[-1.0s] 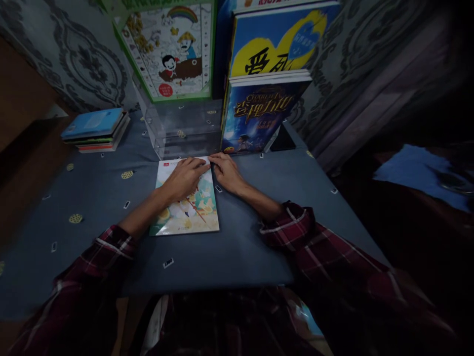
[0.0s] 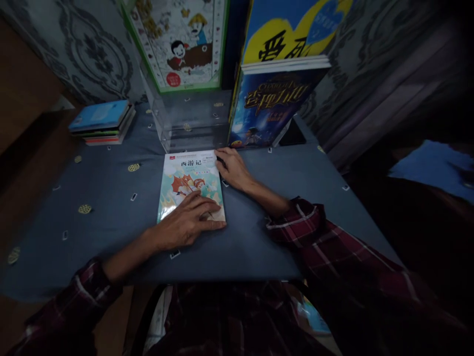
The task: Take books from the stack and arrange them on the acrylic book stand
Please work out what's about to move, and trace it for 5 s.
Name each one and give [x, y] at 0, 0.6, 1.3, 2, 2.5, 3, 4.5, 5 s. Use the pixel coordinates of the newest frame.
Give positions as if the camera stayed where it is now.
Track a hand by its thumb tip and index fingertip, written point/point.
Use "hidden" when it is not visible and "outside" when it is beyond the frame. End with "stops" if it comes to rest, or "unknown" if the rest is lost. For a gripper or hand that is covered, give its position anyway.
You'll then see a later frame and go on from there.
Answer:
white and teal Journey to the West book: [191, 188] [191, 188] [191, 188] [193, 188] [191, 184] [190, 171] [201, 177] [211, 176]
left hand: [203, 222]/[226, 227] [179, 190]/[179, 176] [161, 176]/[156, 167] [170, 180]/[170, 173] [160, 175]/[162, 168] [148, 150]/[164, 155] [164, 171]/[167, 165] unknown
right hand: [216, 162]/[209, 154] [188, 210]/[186, 186] [188, 210]/[187, 184] [203, 188]/[207, 163] [213, 167]/[208, 158] [216, 146]/[207, 152] [226, 180]/[218, 168] [228, 177]/[219, 170]

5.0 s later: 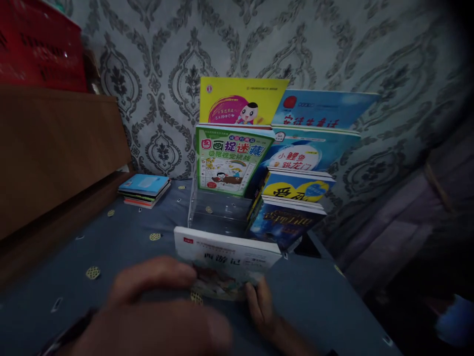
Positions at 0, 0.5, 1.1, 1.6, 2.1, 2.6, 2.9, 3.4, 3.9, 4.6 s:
white and teal Journey to the West book: [224, 269] [219, 269] [216, 269] [215, 276] [215, 275] [224, 256] [224, 246] [227, 247] [226, 212] [229, 167]
right hand: [244, 281]/[234, 266] [243, 282]/[236, 263] [249, 278]/[234, 265] [248, 280]/[235, 271] [248, 281]/[238, 272] [254, 261]/[248, 234] [256, 250]/[261, 217] [256, 258]/[261, 217] [258, 225]/[264, 191] [264, 178]/[256, 158]

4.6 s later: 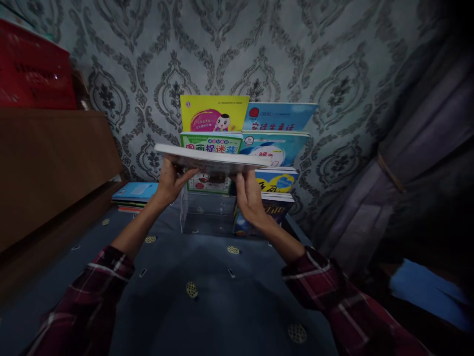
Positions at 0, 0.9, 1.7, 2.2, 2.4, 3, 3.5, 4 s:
white and teal Journey to the West book: [210, 168] [211, 155] [207, 159] [207, 165] stops
right hand: [238, 175]/[232, 159] [234, 162]/[234, 164] [235, 160]/[231, 159] [237, 156]/[233, 146] [240, 153]/[235, 140] [236, 153]/[229, 137] [238, 156]/[231, 139] [238, 166]/[230, 158]

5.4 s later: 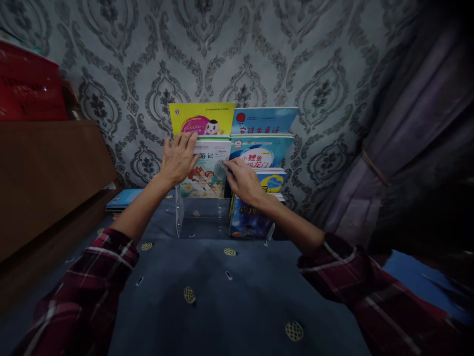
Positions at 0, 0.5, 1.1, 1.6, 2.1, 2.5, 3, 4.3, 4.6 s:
left hand: [202, 154]/[197, 134] [201, 155]/[198, 134] [144, 192]/[145, 185] [149, 207]/[144, 201] [149, 206]/[144, 205] [148, 205]/[144, 203] [144, 205]/[140, 206] [147, 202]/[148, 203] [145, 203]/[146, 205]
right hand: [228, 172]/[219, 165] [210, 222]/[198, 217] [206, 259]/[197, 252] [207, 259]/[198, 255] stops

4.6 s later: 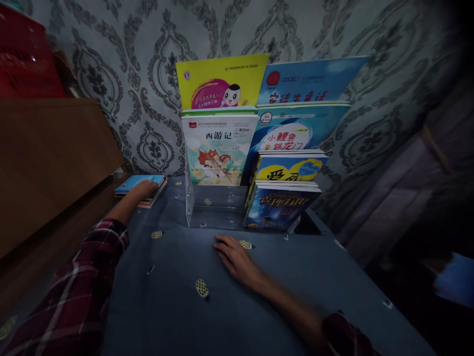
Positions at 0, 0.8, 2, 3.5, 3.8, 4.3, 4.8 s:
small light blue book: [140, 184] [137, 193] [142, 246] [162, 277] stops
left hand: [153, 190]/[154, 192] [142, 204]/[149, 194] [159, 267]/[164, 246] [125, 260]/[125, 246] [88, 259]/[77, 258] unknown
right hand: [220, 252]/[211, 248] [219, 252]/[210, 248] [218, 253]/[208, 248] [215, 272]/[209, 258] [216, 273]/[209, 258] [215, 272]/[209, 258] [211, 263]/[203, 253]

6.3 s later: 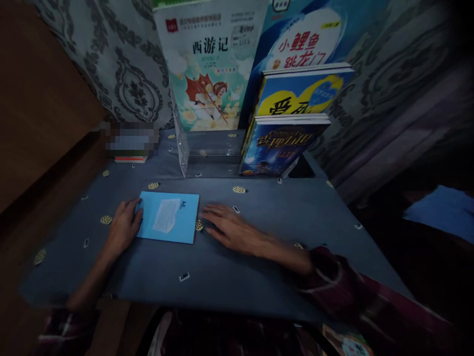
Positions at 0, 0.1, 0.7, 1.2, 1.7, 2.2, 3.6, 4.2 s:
small light blue book: [165, 217] [168, 218] [201, 201] [205, 203] stops
left hand: [142, 210]/[144, 200] [145, 211]/[148, 202] [176, 192]/[180, 188] [184, 197]/[186, 192] [182, 195]/[184, 188] [182, 194]/[184, 188] [191, 200]/[202, 195] [177, 191]/[187, 189]
right hand: [207, 227]/[197, 216] [202, 226]/[193, 213] [227, 205]/[222, 197] [231, 200]/[226, 194] [188, 200]/[183, 189] [221, 199]/[220, 183] [227, 198]/[222, 187] [178, 225]/[168, 221]

